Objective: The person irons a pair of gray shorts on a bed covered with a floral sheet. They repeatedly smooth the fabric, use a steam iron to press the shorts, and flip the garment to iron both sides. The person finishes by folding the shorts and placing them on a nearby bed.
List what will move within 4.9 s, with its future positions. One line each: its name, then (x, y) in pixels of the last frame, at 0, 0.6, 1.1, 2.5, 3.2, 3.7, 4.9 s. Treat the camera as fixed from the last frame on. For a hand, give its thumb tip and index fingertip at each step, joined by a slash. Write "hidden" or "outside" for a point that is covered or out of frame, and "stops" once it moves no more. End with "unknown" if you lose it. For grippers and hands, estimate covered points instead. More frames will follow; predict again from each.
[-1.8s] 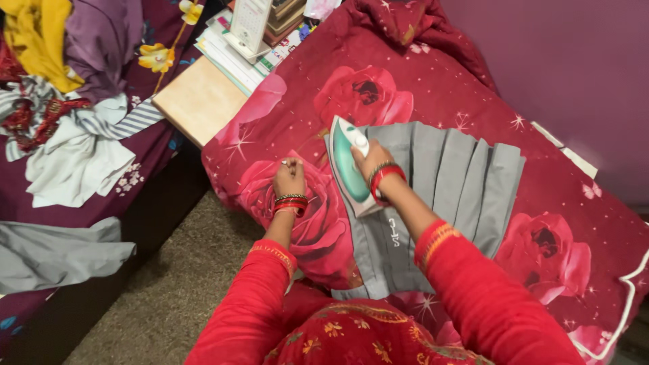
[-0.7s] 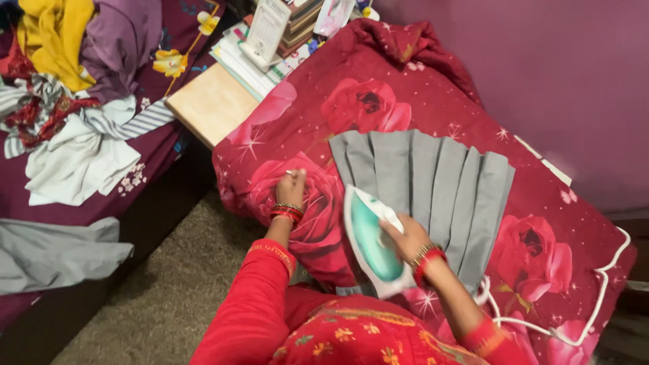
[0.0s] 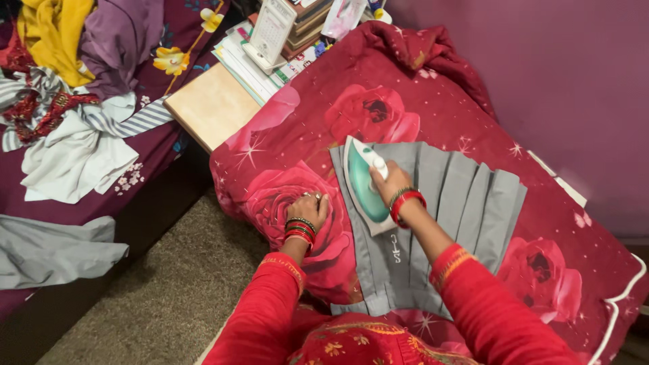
white and teal steam iron: (368, 185) (372, 263) (426, 260) (470, 274) (435, 174) (433, 272) (509, 208)
gray pleated skirt: (432, 215) (432, 215) (423, 220) (432, 230) stops
left hand: (325, 195)/(319, 200) (334, 169)/(332, 178) (355, 167)/(343, 161) (389, 212)/(382, 176) (387, 211)/(380, 175) (387, 206)/(380, 174) (452, 242)/(457, 208)
right hand: (371, 169)/(383, 170) (371, 250)/(384, 246) (431, 248)/(437, 256) (478, 264)/(481, 273) (440, 152)/(447, 160) (438, 249)/(445, 251) (520, 188)/(521, 198)

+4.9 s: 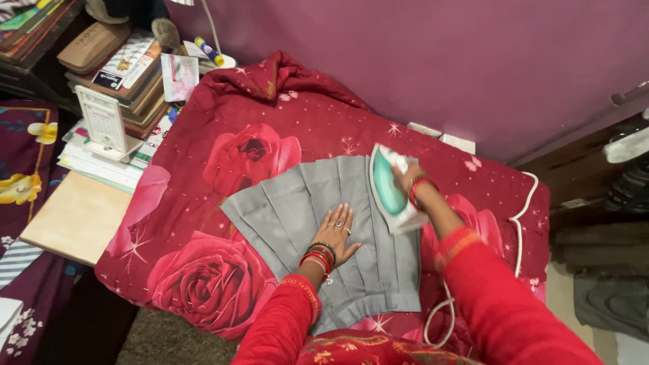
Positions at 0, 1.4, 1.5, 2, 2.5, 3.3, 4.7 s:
white and teal steam iron: (393, 187) (350, 199) (347, 182) (343, 258) (322, 197) (363, 228) (323, 268)
left hand: (358, 243)/(350, 209) (303, 285)/(290, 254) (303, 285)/(289, 255) (298, 285)/(284, 255) (295, 283)/(280, 256) (294, 280)/(280, 253) (267, 282)/(244, 262)
right hand: (392, 166)/(400, 173) (350, 173)/(355, 189) (346, 157)/(351, 173) (340, 242)/(349, 247) (314, 179)/(324, 186) (364, 211)/(370, 224) (315, 254)/(326, 259)

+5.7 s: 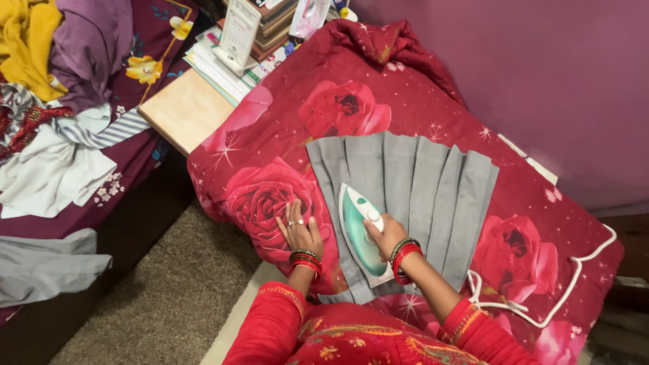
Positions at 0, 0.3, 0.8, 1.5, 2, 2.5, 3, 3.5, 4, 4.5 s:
white and teal steam iron: (365, 233) (342, 181) (391, 272) (488, 298) (460, 208) (470, 284) (416, 257) (389, 286) (524, 296) (554, 275)
left hand: (312, 218)/(297, 200) (310, 217)/(293, 201) (313, 218)/(299, 204) (413, 298)/(424, 266) (401, 297)/(409, 278) (382, 312)/(399, 293) (377, 313)/(401, 306) (349, 275)/(333, 246) (408, 309)/(419, 294) (410, 300)/(430, 284)
right hand: (365, 221)/(373, 227) (337, 160)/(351, 160) (398, 252)/(401, 260) (502, 297)/(509, 298) (464, 193)/(473, 196) (478, 292)/(480, 280) (416, 265)/(422, 253) (389, 297)/(394, 281) (543, 297)/(544, 299) (530, 297)/(542, 297)

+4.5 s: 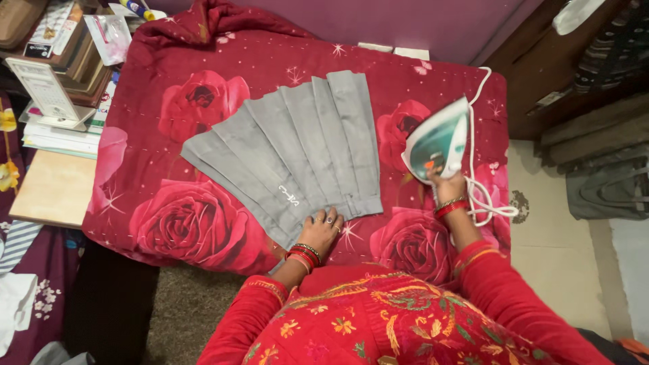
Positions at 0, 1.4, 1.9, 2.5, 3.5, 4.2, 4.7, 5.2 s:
white and teal steam iron: (439, 145) (448, 203) (448, 203) hidden hidden hidden hidden hidden
gray pleated skirt: (299, 157) (294, 186) (196, 337) outside outside outside hidden outside
left hand: (329, 237)/(338, 214) (300, 286)/(309, 273) outside outside unknown
right hand: (429, 174)/(437, 168) (350, 253)/(337, 250) (269, 355)/(245, 358) outside outside outside unknown

